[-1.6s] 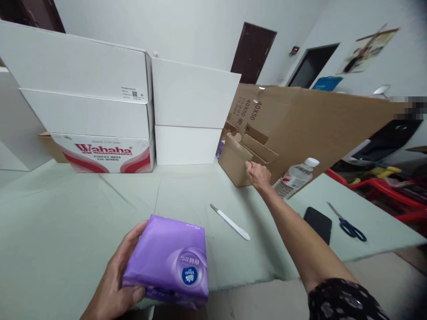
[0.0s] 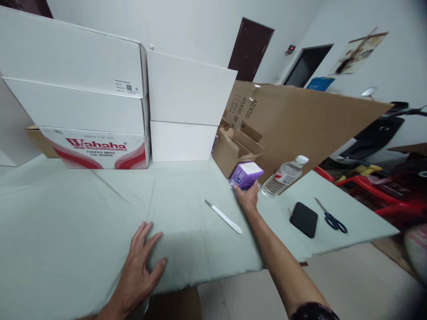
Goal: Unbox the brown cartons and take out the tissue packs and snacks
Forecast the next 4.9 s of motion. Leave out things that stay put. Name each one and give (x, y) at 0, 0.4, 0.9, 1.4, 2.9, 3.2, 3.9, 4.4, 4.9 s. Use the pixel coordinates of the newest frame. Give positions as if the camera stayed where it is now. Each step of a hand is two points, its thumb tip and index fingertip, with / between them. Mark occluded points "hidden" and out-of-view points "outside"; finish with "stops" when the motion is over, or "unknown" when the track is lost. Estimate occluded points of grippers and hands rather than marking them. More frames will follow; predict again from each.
left hand: (159, 253)/(162, 234) (160, 253)/(164, 236) (161, 258)/(165, 234) (160, 256)/(164, 239) (155, 251)/(163, 244) stops
right hand: (234, 183)/(255, 176) (234, 192)/(243, 184) (230, 189)/(240, 179) (231, 191)/(238, 183) (214, 245)/(205, 246) (227, 248)/(219, 250) (222, 252)/(209, 244) (217, 238)/(205, 229) (234, 252)/(228, 248)

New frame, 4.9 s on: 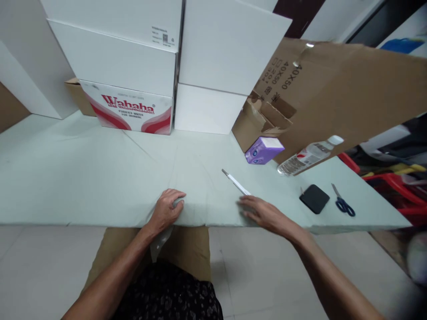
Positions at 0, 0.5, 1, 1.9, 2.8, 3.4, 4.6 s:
white utility knife: (238, 184) (234, 178) (234, 180) (233, 182) (233, 182) (233, 182) (224, 179)
taped brown carton: (80, 96) (80, 96) (80, 96) (80, 96) (74, 104) hidden (178, 176)
left hand: (180, 200)/(186, 198) (181, 200)/(188, 197) (181, 200)/(188, 197) (182, 199)/(188, 197) (84, 111)/(33, 91) unknown
right hand: (246, 212)/(240, 209) (230, 175)/(224, 176) (198, 158)/(201, 154) (244, 205)/(251, 213) (225, 182)/(227, 179) (223, 182)/(223, 179) (222, 182)/(221, 178)

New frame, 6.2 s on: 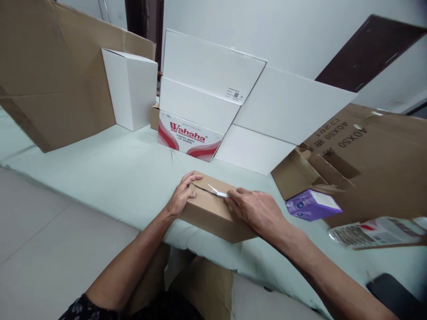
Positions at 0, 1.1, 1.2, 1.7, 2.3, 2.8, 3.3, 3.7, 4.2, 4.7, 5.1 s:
white utility knife: (221, 194) (293, 222) (297, 217) (216, 191) (267, 209) (275, 221) (277, 214) (296, 231) (296, 231) (296, 231) hidden
taped brown carton: (213, 209) (220, 209) (220, 209) (216, 212) (219, 209) (218, 209) (220, 209) (224, 212) (222, 219) (220, 216) (224, 210)
right hand: (230, 199)/(234, 204) (295, 223)/(287, 226) (292, 218)/(281, 221) (220, 190)/(222, 195) (269, 206)/(272, 214) (280, 223)/(272, 220) (271, 212)/(267, 213) (258, 231)/(259, 221) (262, 258)/(250, 238) (231, 217)/(230, 204) (240, 204)/(237, 191)

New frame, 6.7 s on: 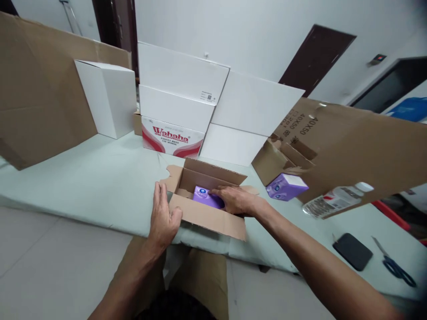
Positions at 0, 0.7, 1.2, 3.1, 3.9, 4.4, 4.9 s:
taped brown carton: (208, 203) (208, 202) (210, 201) (213, 196) (233, 177) stops
purple tissue pack: (209, 198) (209, 198) (211, 198) hidden (223, 217) (235, 211) (240, 212)
left hand: (175, 206)/(164, 182) (176, 206)/(165, 183) (178, 205)/(174, 183) (180, 210)/(189, 203) (204, 253)/(185, 183) (212, 233)/(200, 184) (212, 232)/(199, 186)

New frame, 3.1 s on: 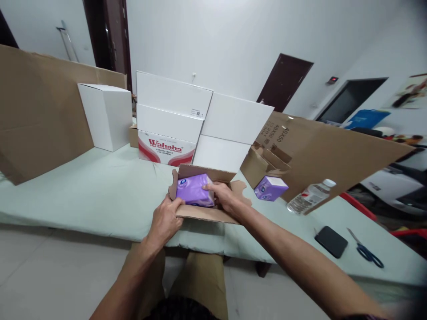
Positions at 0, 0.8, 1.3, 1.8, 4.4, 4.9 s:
purple tissue pack: (270, 188) (270, 188) (270, 188) (270, 188) (270, 188) (256, 170)
open brown carton: (262, 164) (262, 164) (262, 164) (262, 164) (262, 164) (253, 156)
taped brown carton: (206, 197) (218, 176) (218, 176) (218, 176) (303, 206) (277, 185)
purple tissue pack: hidden (210, 210) (217, 204) (221, 204) hidden hidden
left hand: (177, 214)/(185, 207) (200, 238)/(181, 185) (205, 221)/(193, 186) (205, 222)/(193, 188) unknown

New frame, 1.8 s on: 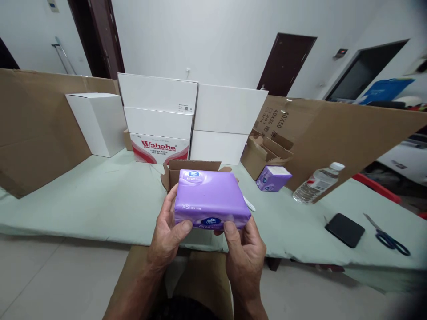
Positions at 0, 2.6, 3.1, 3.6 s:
purple tissue pack: (274, 179) (274, 179) (255, 160) (249, 152)
open brown carton: (264, 155) (264, 155) (252, 146) hidden
taped brown carton: (193, 169) (307, 195) (278, 174) (269, 161)
purple tissue pack: (211, 200) hidden hidden (204, 226)
right hand: (226, 218)/(233, 196) (317, 213)/(315, 216) (281, 181)/(281, 184) (268, 168)/(268, 170)

